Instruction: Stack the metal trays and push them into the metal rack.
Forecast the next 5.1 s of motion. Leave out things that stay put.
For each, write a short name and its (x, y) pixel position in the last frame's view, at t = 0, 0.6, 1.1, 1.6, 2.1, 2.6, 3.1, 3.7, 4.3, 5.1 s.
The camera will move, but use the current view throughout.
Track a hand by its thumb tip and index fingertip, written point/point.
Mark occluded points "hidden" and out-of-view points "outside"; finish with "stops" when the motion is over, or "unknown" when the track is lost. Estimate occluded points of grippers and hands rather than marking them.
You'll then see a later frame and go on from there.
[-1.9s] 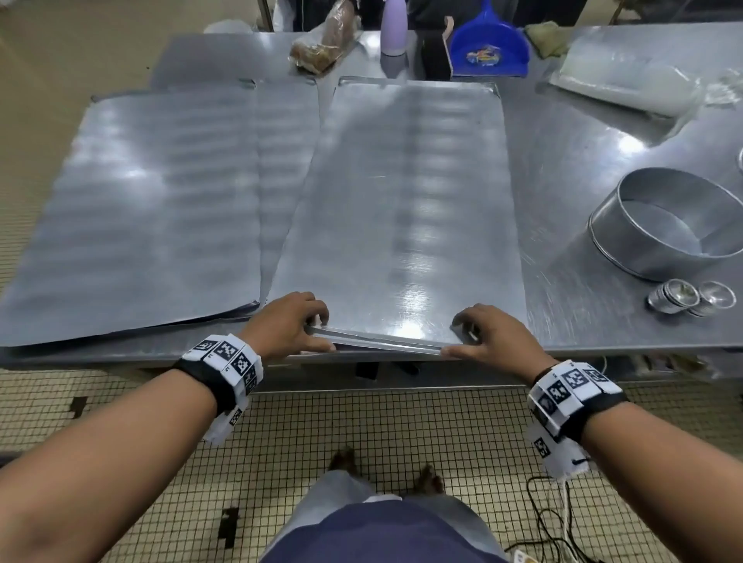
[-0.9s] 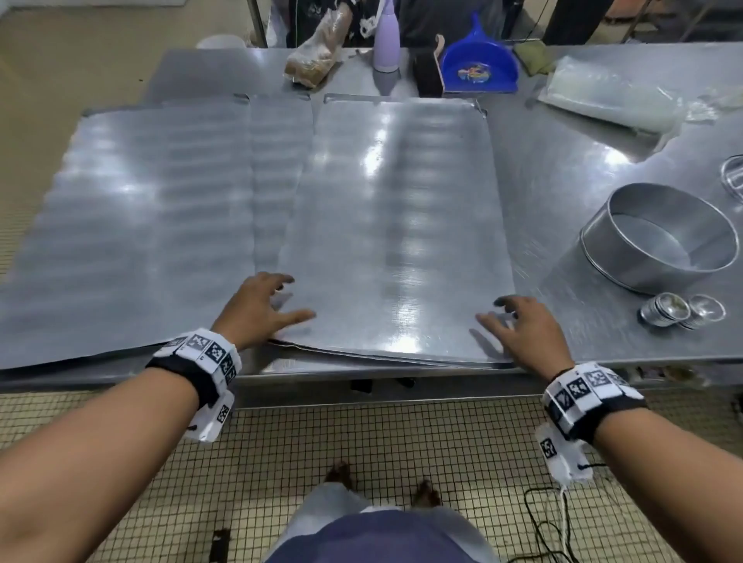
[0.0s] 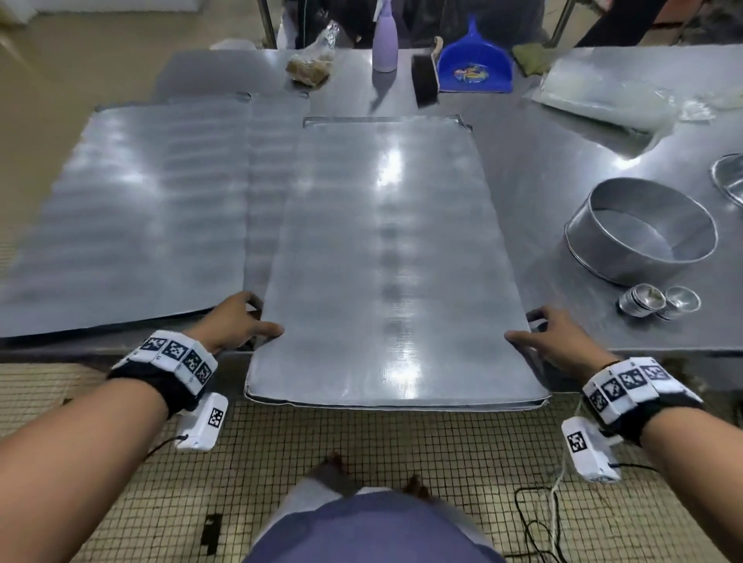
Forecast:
stack of flat metal trays: (391, 246) (397, 281) (403, 286) (398, 275) (285, 158) (56, 68) outside outside outside outside
left hand: (283, 333)/(266, 314) (288, 355)/(273, 343) (287, 347)/(274, 325) (301, 305)/(276, 311) (166, 209)/(141, 217) outside outside outside unknown
right hand: (504, 334)/(524, 318) (514, 352)/(531, 348) (529, 327)/(532, 324) (511, 300)/(521, 307) (420, 168)/(452, 168) (251, 73)/(291, 95) (168, 102)/(201, 112) outside/(67, 288) outside outside

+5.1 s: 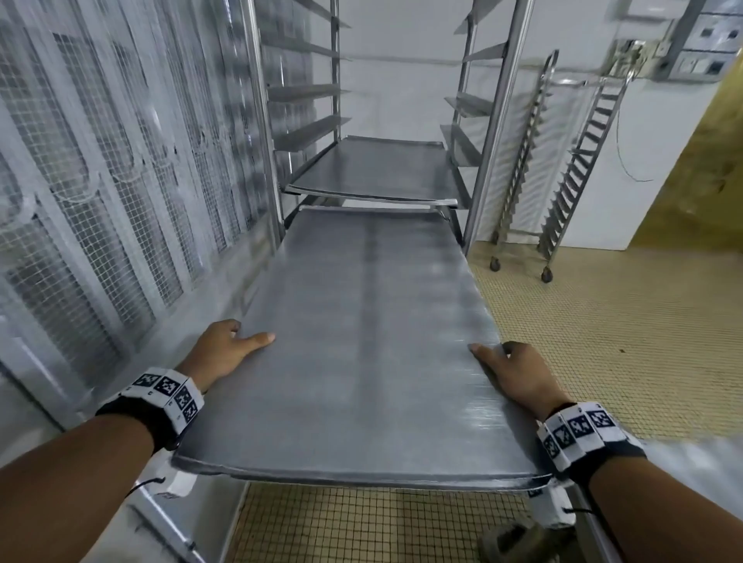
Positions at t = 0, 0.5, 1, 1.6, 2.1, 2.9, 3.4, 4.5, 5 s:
stack of flat metal trays: (369, 318) (373, 282) (364, 251) (368, 241) (369, 232) (375, 228) (373, 216) (371, 214) (402, 220)
left hand: (277, 333)/(238, 345) (289, 299)/(261, 307) (299, 260)/(284, 263) (309, 238)/(292, 248) (302, 259)/(291, 240) (342, 295)/(338, 283) (351, 262)/(350, 257) (369, 264)/(361, 234) (508, 329)/(504, 326)
right hand: (474, 343)/(496, 373) (461, 307)/(476, 334) (441, 271)/(454, 293) (438, 252)/(458, 262) (438, 265)/(455, 256) (390, 299)/(392, 290) (397, 263)/(395, 259) (406, 260)/(415, 242) (552, 372)/(566, 384)

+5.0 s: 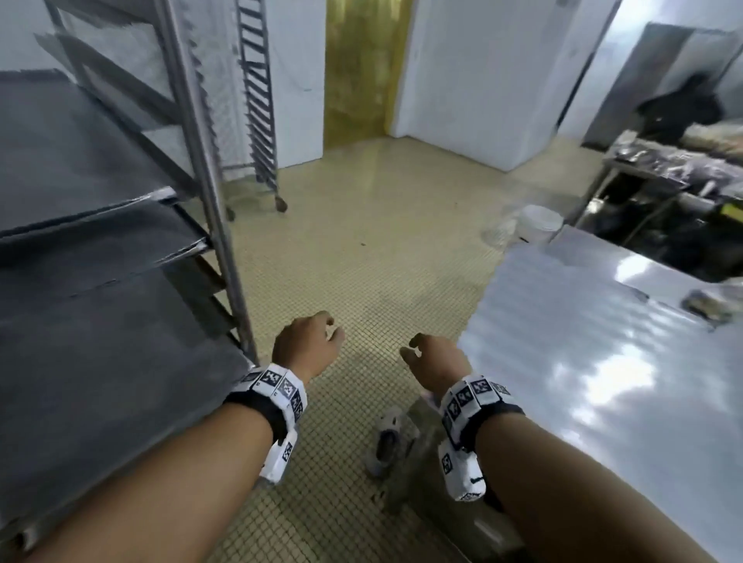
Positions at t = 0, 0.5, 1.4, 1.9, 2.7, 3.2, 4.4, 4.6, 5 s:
flat metal tray: (592, 377) (592, 377) (572, 357) (583, 347) (639, 386) (648, 394) (676, 396) (683, 401) (693, 428)
flat metal tray: hidden (695, 422) (695, 422) (695, 422) (695, 422) outside (581, 531) (585, 526) (592, 559)
left hand: (340, 330)/(330, 324) (504, 398)/(490, 378) (497, 336)/(478, 316) (517, 312)/(511, 303) (563, 351)/(542, 335) (562, 366)/(537, 347) (551, 432)/(520, 405) (553, 449)/(519, 417) (554, 484)/(520, 444)
right hand: (401, 348)/(410, 346) (610, 439)/(615, 439) (651, 416)/(665, 420) (662, 392)/(682, 406) (724, 447)/outside (733, 450)/outside outside outside outside

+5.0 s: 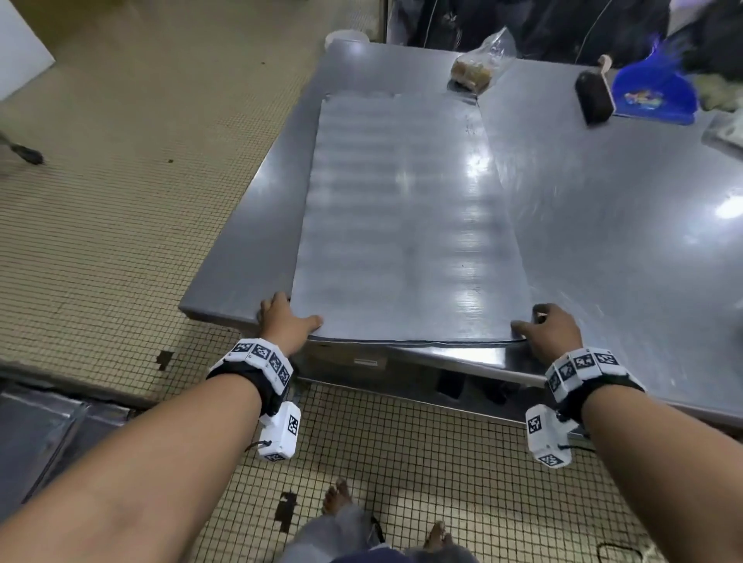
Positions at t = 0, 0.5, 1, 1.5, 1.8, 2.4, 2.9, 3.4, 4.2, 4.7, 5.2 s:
flat metal tray: (406, 207) (434, 251) (447, 285) (446, 315) (444, 317) (459, 320) (471, 310) (441, 248) (448, 235) (405, 318) outside
flat metal tray: (412, 344) (433, 403) (442, 445) (452, 504) (452, 504) (461, 495) (479, 474) (458, 409) (513, 377) (555, 437) outside
left hand: (321, 318)/(290, 299) (337, 387)/(296, 356) (344, 388)/(313, 366) (352, 443)/(318, 395) (331, 399)/(313, 385) (328, 379)/(324, 365) (365, 352)/(346, 345) (342, 286)/(320, 290) (361, 310)/(340, 316) (368, 511)/(304, 545) outside
right hand: (513, 329)/(533, 313) (550, 388)/(593, 365) (564, 410)/(587, 371) (577, 444)/(585, 408) (572, 393)/(583, 411) (597, 365)/(604, 364) (587, 328)/(594, 333) (548, 266)/(557, 278) (545, 213)/(566, 221) (485, 232)/(476, 227) (391, 346)/(383, 321)

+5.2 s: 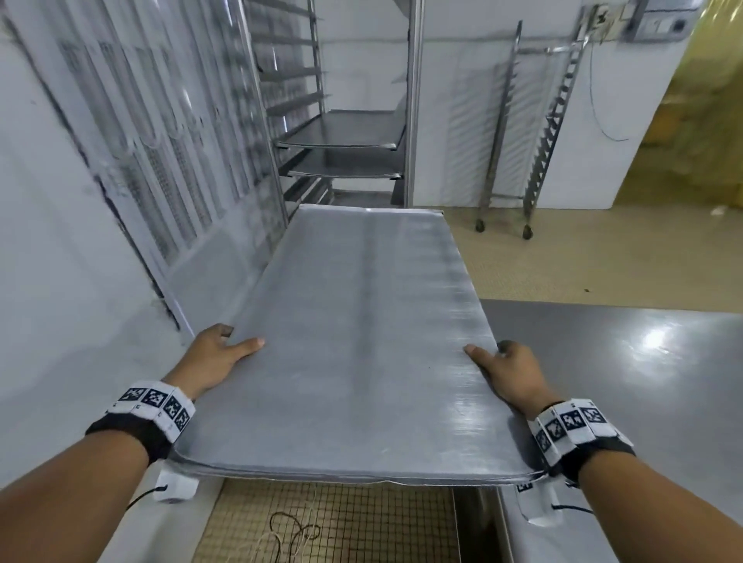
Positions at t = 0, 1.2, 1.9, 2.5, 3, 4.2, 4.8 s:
flat metal tray: (367, 323) (311, 246) (336, 225) (340, 213) (341, 215) (341, 211) (339, 200)
flat metal tray: (362, 479) (295, 326) (330, 289) (335, 269) (331, 260) (332, 249) (334, 238)
left hand: (262, 341)/(250, 347) (245, 256)/(235, 257) (280, 231)/(275, 237) (290, 217)/(287, 221) (297, 211)/(291, 215) (297, 205)/(294, 208) (304, 221)/(303, 211)
right hand: (467, 346)/(488, 361) (368, 254)/(381, 269) (386, 229)/(395, 241) (387, 216)/(395, 226) (384, 211)/(394, 222) (382, 208)/(389, 215) (368, 215)/(376, 216)

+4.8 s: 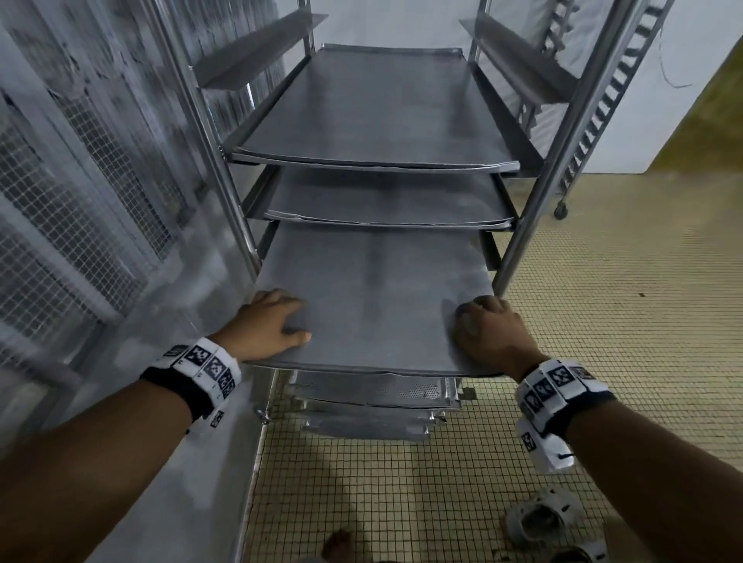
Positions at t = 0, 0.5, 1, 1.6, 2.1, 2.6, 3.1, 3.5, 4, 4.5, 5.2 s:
stack of flat metal trays: (385, 195) (385, 195) (385, 195) (385, 195) (385, 195) (385, 195) (385, 195) (385, 195) (382, 190) (375, 182) (425, 198)
flat metal tray: (377, 273) (380, 284) (379, 279) (375, 257) (376, 249) (380, 248) (378, 244) (377, 240) (377, 235) (369, 221) (421, 241)
flat metal tray: (377, 371) (380, 372) (379, 362) (373, 304) (376, 274) (379, 262) (376, 258) hidden hidden hidden hidden
tall metal tray rack: (383, 163) (383, 163) (383, 163) (383, 163) (383, 163) (383, 163) (383, 163) (383, 163) (385, 138) (379, 132) (411, 141)
left hand: (309, 332)/(302, 297) (359, 376)/(356, 353) (348, 359)/(349, 340) (349, 303)/(351, 291) (356, 276)/(354, 270) (359, 261)/(358, 255) (350, 286)/(347, 244) (283, 258)/(274, 267) (186, 29)/(168, 57) outside outside
right hand: (452, 323)/(460, 312) (406, 378)/(404, 357) (410, 361)/(399, 343) (400, 304)/(398, 298) (402, 273)/(399, 261) (405, 261)/(402, 249) (405, 263)/(400, 250) (488, 240)/(495, 261) (612, 10)/(608, 59) outside/(634, 11) outside/(690, 13)

